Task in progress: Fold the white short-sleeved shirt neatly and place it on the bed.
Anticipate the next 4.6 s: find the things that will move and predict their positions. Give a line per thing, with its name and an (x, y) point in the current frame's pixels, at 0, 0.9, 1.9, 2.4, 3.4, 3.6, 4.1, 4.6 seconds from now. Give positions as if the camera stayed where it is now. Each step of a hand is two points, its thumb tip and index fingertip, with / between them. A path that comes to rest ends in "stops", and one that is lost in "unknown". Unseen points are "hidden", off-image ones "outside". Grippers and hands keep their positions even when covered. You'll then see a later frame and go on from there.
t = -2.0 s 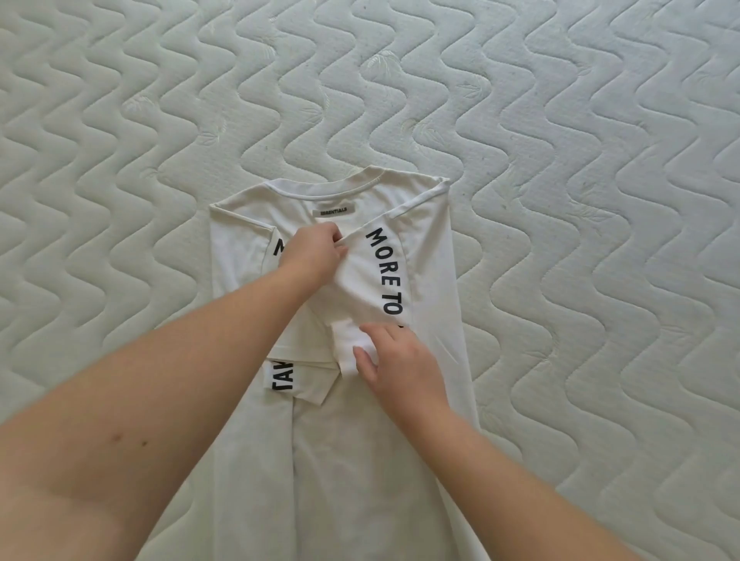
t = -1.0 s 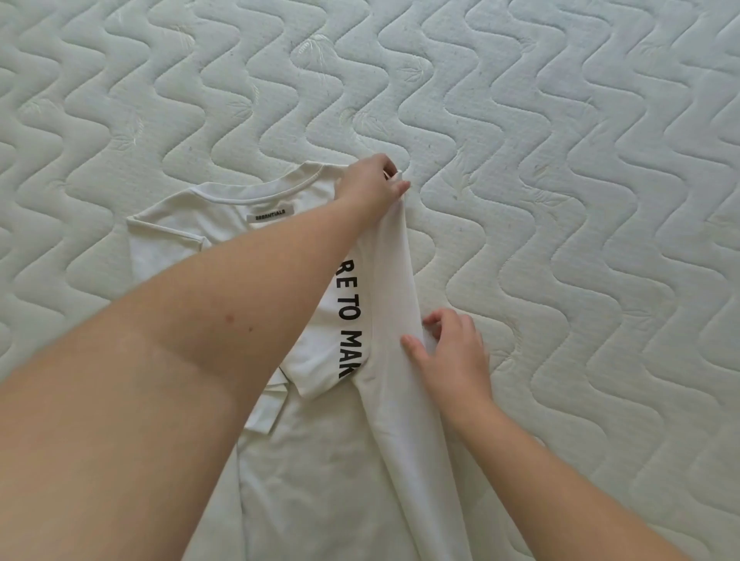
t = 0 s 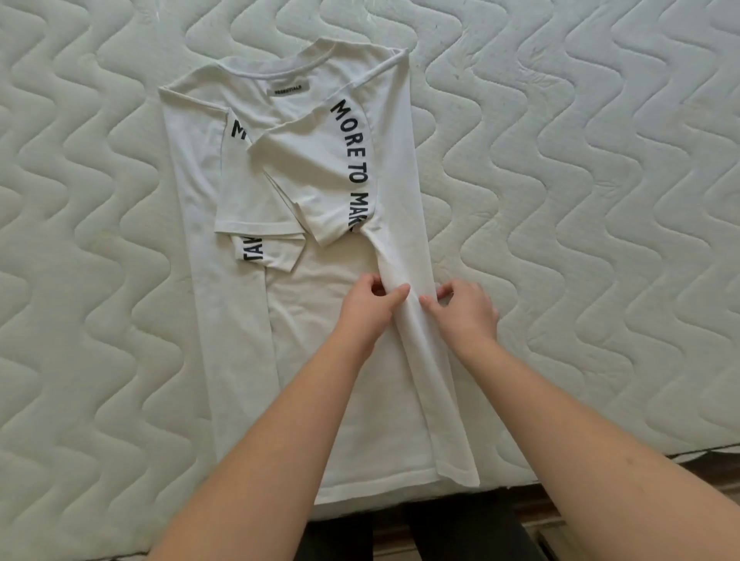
left hand: (405, 286)/(395, 285) (417, 455)/(406, 443) (394, 423)/(387, 435) (389, 380)/(375, 393) (293, 132)/(279, 133) (306, 140)/(305, 130) (354, 193)/(355, 173) (329, 200)/(319, 172)
right hand: (424, 293)/(437, 294) (436, 412)/(443, 412) (446, 434)/(465, 444) (443, 395)/(465, 397) (327, 245)/(317, 218) (356, 199)/(339, 188) (356, 130)/(363, 116) (356, 132)/(370, 134)

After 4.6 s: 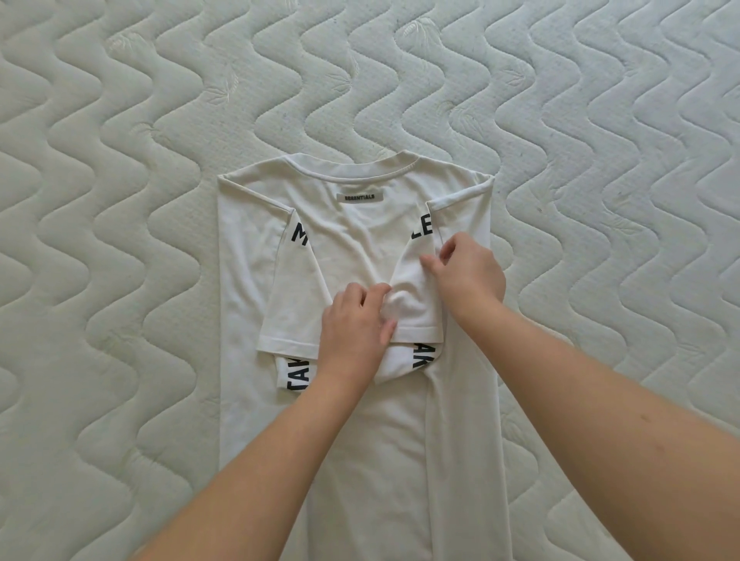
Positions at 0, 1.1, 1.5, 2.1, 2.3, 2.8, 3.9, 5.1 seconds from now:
white short-sleeved shirt: (368, 399) (361, 396) (362, 390) (365, 387) (369, 390) (365, 392) (365, 411) outside
left hand: (391, 324)/(383, 291) (394, 331)/(398, 287) (394, 330)/(399, 285) (394, 332)/(400, 285) (395, 334)/(399, 286) (397, 336)/(400, 283) outside outside
right hand: (428, 252)/(443, 257) (482, 208)/(479, 192) (488, 158)/(495, 161) (437, 207)/(455, 170) (439, 201)/(457, 165) (432, 291)/(437, 248) outside outside

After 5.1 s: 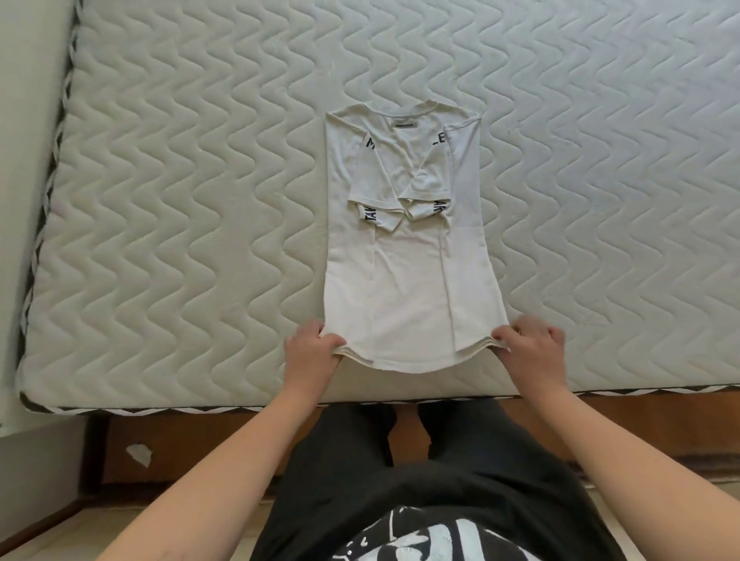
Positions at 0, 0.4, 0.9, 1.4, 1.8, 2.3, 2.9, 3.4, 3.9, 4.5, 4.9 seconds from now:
white short-sleeved shirt: (407, 243) (411, 243) (443, 357) (424, 300) (417, 235) (417, 222) (408, 245) (408, 244) (416, 198) (420, 127) (410, 202)
left hand: (334, 362)/(341, 349) (314, 353)/(317, 350) (343, 418)/(344, 411) (337, 323)/(344, 316) (340, 233)/(350, 232) (343, 182)/(356, 186) (366, 191)/(362, 187) (364, 196)/(360, 187) (367, 164)/(367, 160) (352, 156)/(363, 159) (352, 291)/(365, 263)
right hand: (503, 356)/(502, 344) (529, 357)/(523, 340) (576, 444)/(573, 422) (546, 326)/(543, 319) (515, 230)/(507, 226) (476, 178)/(464, 184) (435, 187)/(439, 186) (437, 195)/(445, 185) (467, 157)/(467, 154) (497, 177)/(479, 159) (462, 293)/(447, 265)

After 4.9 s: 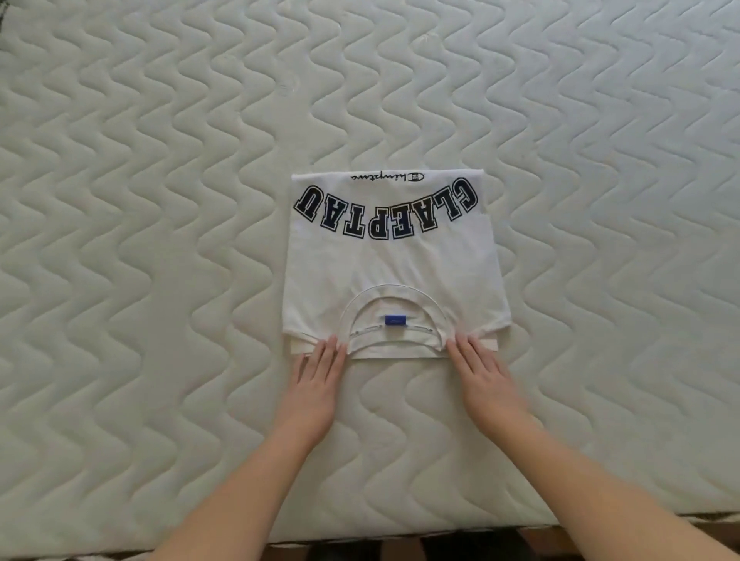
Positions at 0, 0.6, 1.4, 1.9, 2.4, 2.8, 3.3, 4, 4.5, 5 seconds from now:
white short-sleeved shirt: (395, 260) (393, 259) (391, 275) (375, 307) (339, 313) (327, 312) (332, 314) (333, 321) (336, 319) (334, 325)
left hand: (321, 382)/(340, 341) (312, 322)/(302, 318) (304, 341)/(296, 334) (273, 321)/(265, 317) (247, 277)/(243, 269) (228, 336)/(241, 331) (288, 393)/(293, 404) (331, 437)/(330, 434) (361, 423)/(344, 418) (338, 414)/(329, 404)
right hand: (474, 377)/(451, 337) (472, 318)/(487, 316) (470, 352)/(478, 356) (410, 416)/(415, 426) (312, 439)/(310, 450) (288, 367)/(278, 368) (258, 288)/(221, 285) (262, 289)/(250, 252) (272, 279)/(272, 261) (274, 270)/(285, 256)

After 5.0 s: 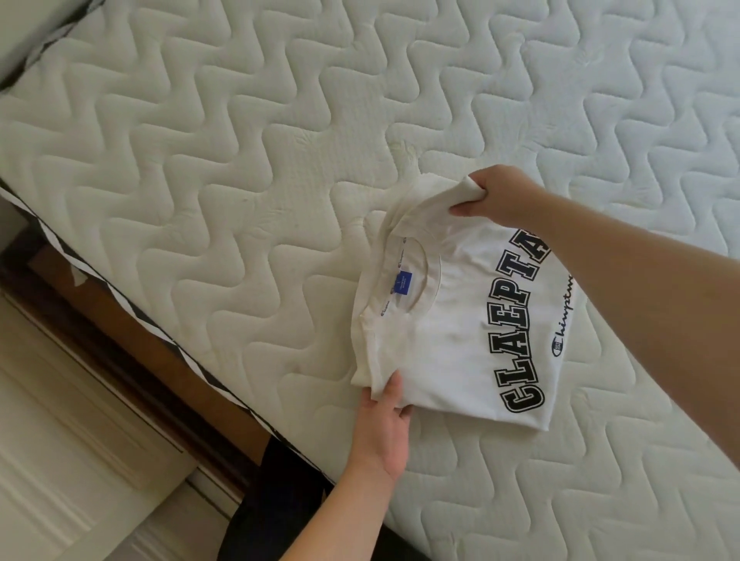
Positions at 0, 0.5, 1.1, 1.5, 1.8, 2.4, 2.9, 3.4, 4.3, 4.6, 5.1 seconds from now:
white short-sleeved shirt: (462, 307) (511, 262) hidden hidden hidden hidden hidden hidden hidden hidden hidden
left hand: (401, 376)/(391, 358) (355, 278)/(368, 257) unknown
right hand: (450, 213)/(468, 210) (648, 226)/(648, 238) unknown

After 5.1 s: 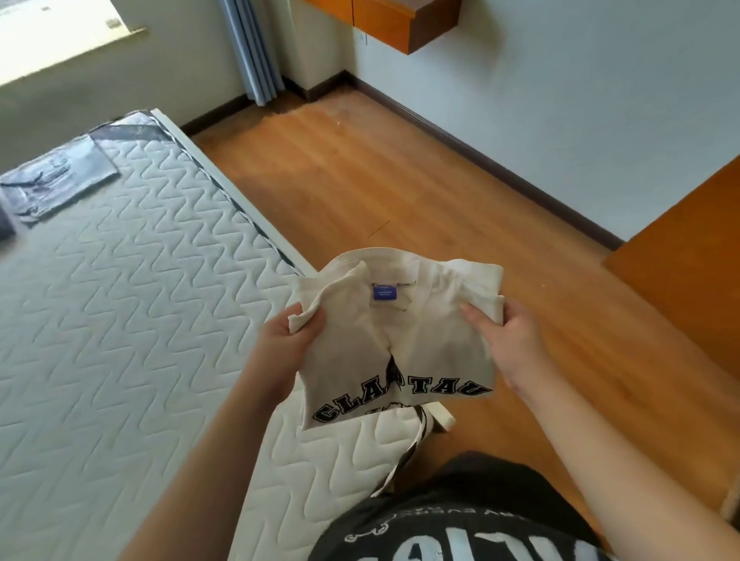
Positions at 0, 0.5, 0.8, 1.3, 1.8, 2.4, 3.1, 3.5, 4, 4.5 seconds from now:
white short-sleeved shirt: (397, 333) (508, 275) (603, 207) (588, 154) (453, 96) (365, 32) outside outside outside outside
left hand: (325, 312)/(324, 327) (451, 241)/(448, 248) (549, 181)/(533, 191) (532, 132)/(520, 136) (400, 87)/(396, 92) (315, 29)/(315, 29) outside outside outside outside
right hand: (461, 301)/(464, 295) (580, 237)/(564, 246) (670, 182)/(649, 199) (644, 122)/(630, 134) (492, 57)/(487, 62) outside/(388, 2) outside outside outside outside

